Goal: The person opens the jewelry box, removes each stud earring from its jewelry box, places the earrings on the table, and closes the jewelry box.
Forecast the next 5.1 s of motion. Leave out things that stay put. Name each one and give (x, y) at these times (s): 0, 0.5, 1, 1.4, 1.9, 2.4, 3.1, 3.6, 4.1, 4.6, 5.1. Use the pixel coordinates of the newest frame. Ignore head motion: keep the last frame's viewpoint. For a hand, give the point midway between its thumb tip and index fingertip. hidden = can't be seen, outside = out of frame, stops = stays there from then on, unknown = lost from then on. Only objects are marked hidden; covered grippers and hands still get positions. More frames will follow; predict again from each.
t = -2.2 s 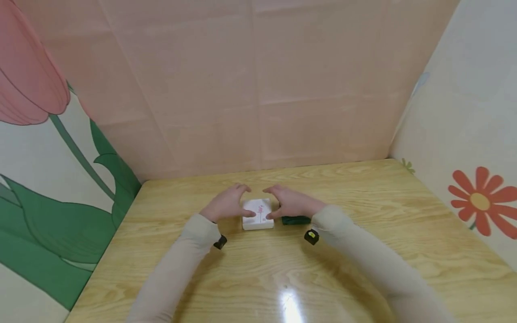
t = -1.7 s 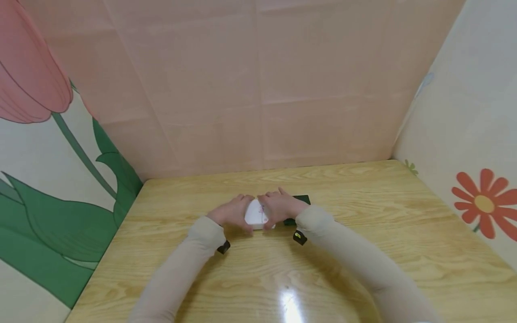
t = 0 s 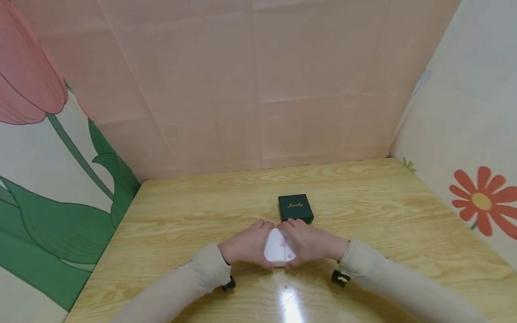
white box lid with pink flower print: (280, 246) (280, 247) (279, 247) (280, 247) (281, 247) (280, 247) (278, 236) (309, 186) (331, 191) (336, 195) (336, 196)
left hand: (285, 250) (274, 249) stops
right hand: (291, 248) (291, 248) (290, 248) (282, 253) (280, 255) (280, 255) (280, 242) (314, 188) (335, 186) stops

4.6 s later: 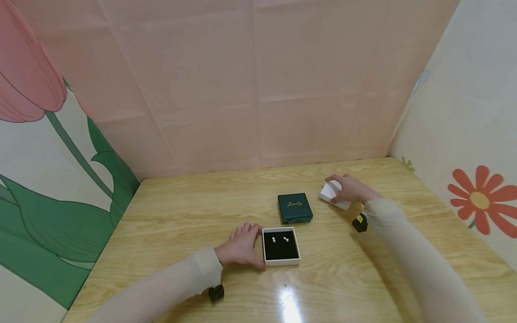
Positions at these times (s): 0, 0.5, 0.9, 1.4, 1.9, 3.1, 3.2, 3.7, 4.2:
right hand: (338, 191) (335, 188) (317, 185) (296, 223) (295, 237) stops

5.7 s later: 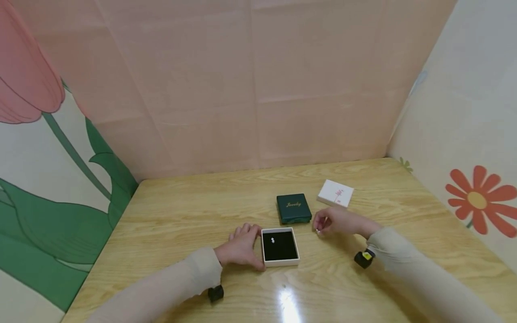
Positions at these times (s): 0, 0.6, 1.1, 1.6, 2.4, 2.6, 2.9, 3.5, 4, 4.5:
right hand: (327, 233) (326, 234) (326, 234) (323, 223) (284, 238) (282, 242) stops

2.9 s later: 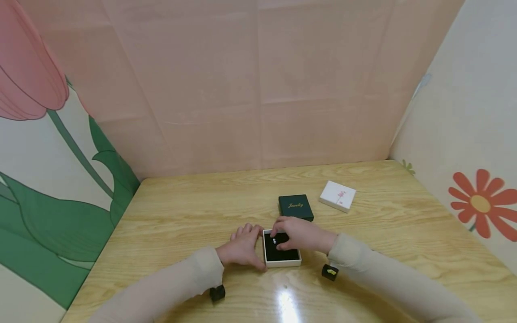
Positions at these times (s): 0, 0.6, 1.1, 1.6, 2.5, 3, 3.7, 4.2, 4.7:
small silver stud earring: (274, 240) (274, 241) (274, 241) (274, 240) (294, 217) (326, 220) (321, 232) stops
right hand: (284, 244) (284, 244) (283, 242) (284, 243) (303, 218) (335, 223) (332, 233) (331, 231) (336, 189)

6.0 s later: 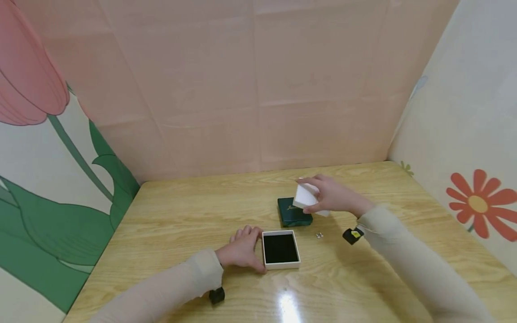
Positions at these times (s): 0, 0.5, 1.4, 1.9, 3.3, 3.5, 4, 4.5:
white jewelry box base with black lining: (280, 250) (281, 251) (281, 252) (280, 253) (280, 253) (279, 253) (264, 228) (253, 211)
white box lid with pink flower print: (311, 198) (288, 227) (280, 247) (280, 248) (280, 249) (279, 248) (264, 223) (253, 206)
left hand: (275, 254) (276, 254) (275, 252) (275, 253) (277, 253) (276, 253) (262, 228) (252, 209)
right hand: (310, 196) (286, 230) (279, 251) (278, 253) (279, 255) (283, 255) (269, 228) (259, 209)

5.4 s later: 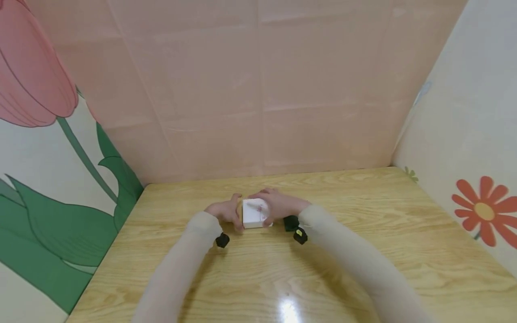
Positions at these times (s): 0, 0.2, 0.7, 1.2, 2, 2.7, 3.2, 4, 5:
dark green jewelry box with gold lettering: (292, 221) (292, 221) (296, 216) (298, 217) (285, 249) (282, 252) stops
left hand: (252, 211) (257, 206) (301, 218) (302, 220) (288, 251) (279, 256) stops
right hand: (266, 212) (282, 207) (307, 214) (307, 219) (296, 252) (293, 255) (293, 255) (283, 265) (283, 260)

